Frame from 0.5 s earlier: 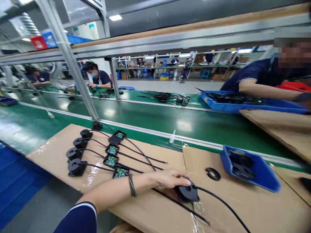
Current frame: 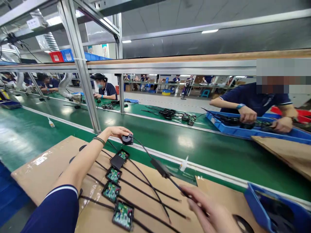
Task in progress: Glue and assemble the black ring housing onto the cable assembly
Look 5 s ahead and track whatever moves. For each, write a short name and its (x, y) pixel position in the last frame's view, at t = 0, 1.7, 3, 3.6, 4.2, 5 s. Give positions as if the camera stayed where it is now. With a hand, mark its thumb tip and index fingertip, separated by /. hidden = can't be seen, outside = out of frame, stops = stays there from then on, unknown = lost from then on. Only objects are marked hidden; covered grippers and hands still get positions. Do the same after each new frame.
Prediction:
round black housing with cable and closed box: (127, 139) hidden (115, 139) stops
round black housing with cable and open circuit box: hidden outside (193, 229) (182, 224) outside (176, 228)
small white glue bottle: (184, 165) (184, 165) (184, 165) (184, 165) (184, 165) (202, 172)

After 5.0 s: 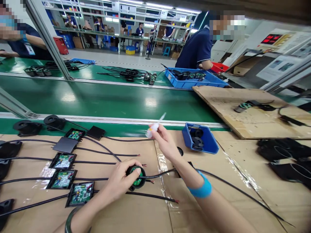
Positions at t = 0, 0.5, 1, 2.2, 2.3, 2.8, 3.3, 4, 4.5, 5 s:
round black housing with cable and open circuit box: (136, 177) (141, 185) (142, 180) (148, 191) (148, 189) (147, 185) (148, 183) stops
small white glue bottle: (153, 129) (163, 175) (180, 185) (177, 181) (186, 184) (197, 209) (185, 209) (184, 207) (184, 210) (183, 211)
left hand: (140, 168)/(142, 172) (148, 183)/(150, 180) (148, 195)/(148, 172) (154, 188)/(155, 189) (154, 186)/(155, 188) (153, 186)/(154, 183) (154, 184)/(155, 181) stops
right hand: (151, 131)/(148, 129) (166, 175)/(156, 169) (185, 189)/(180, 182) (183, 179)/(176, 174) (190, 185)/(184, 176) (190, 206)/(189, 199) (177, 207)/(179, 202) (175, 204)/(175, 196) (175, 208)/(175, 198) (174, 209)/(174, 202)

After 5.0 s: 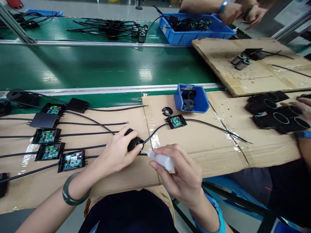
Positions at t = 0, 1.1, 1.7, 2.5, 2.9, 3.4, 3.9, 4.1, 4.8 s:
round black housing with cable and open circuit box: (135, 143) (134, 144) (140, 154) (138, 153) (138, 153) (144, 138) (139, 135) (139, 135) (143, 138)
small white glue bottle: (162, 160) (170, 158) (176, 153) (162, 161) (164, 158) (180, 88) (130, 89) stops
flat black ring cover: (167, 111) (167, 111) (167, 111) (167, 111) (167, 111) (167, 111) (167, 111) (167, 111) (137, 127)
left hand: (140, 143)/(141, 141) (141, 144)/(142, 142) (148, 168)/(148, 151) (146, 165)/(148, 151) (146, 167)/(147, 151) (149, 147)/(150, 131) (144, 144)/(142, 130) (142, 143)/(143, 127) (143, 133)/(147, 114)
right hand: (154, 159)/(154, 154) (161, 159)/(163, 152) (170, 153)/(170, 146) (156, 161)/(156, 154) (158, 160)/(159, 151) (170, 95)/(177, 91) (125, 92)/(127, 90) (139, 92)/(142, 93) (142, 127)/(141, 117)

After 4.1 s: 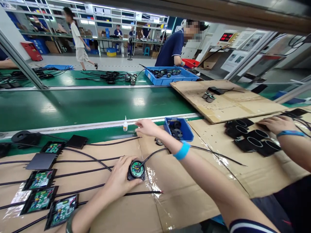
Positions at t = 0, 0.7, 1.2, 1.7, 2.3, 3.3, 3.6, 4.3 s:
round black housing with cable and open circuit box: (137, 170) (140, 176) (139, 171) (140, 169) (141, 169) (143, 176) (143, 180) (142, 182)
flat black ring cover: (159, 142) (134, 165) (136, 167) (140, 165) (142, 166) (143, 177) (143, 181) (142, 182)
left hand: (140, 179)/(139, 160) (139, 171)/(141, 153) (137, 175)/(143, 160) (141, 178)/(145, 171) (139, 182)/(144, 175) (147, 188)/(142, 161) (143, 175)/(142, 162) (144, 175)/(144, 164)
right hand: (134, 126)/(137, 126) (138, 165)/(137, 154) (152, 166)/(151, 170) (153, 169)/(153, 173) (154, 168)/(153, 172) (146, 181)/(142, 164) (146, 182)/(141, 167) (143, 182)/(138, 166)

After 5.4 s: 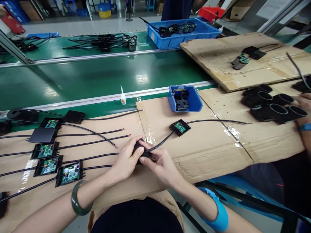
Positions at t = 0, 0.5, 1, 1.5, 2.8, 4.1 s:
left hand: (142, 147)/(143, 138) (142, 151)/(144, 140) (145, 144)/(145, 141) (146, 149)/(144, 139) (147, 153)/(142, 141) (138, 151)/(140, 137)
right hand: (140, 158)/(134, 143) (141, 161)/(136, 144) (139, 155)/(137, 155) (138, 155)/(134, 147) (135, 156)/(132, 146) (138, 155)/(133, 142)

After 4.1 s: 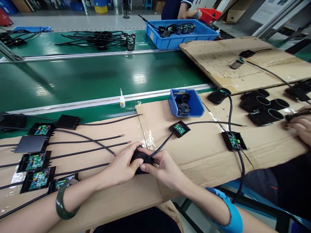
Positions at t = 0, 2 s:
round black housing with cable and open circuit box: (141, 162) outside
flat black ring cover: (140, 161) outside
left hand: (139, 160)/(140, 143) outside
right hand: (140, 166)/(134, 150) (81, 169)/(80, 161)

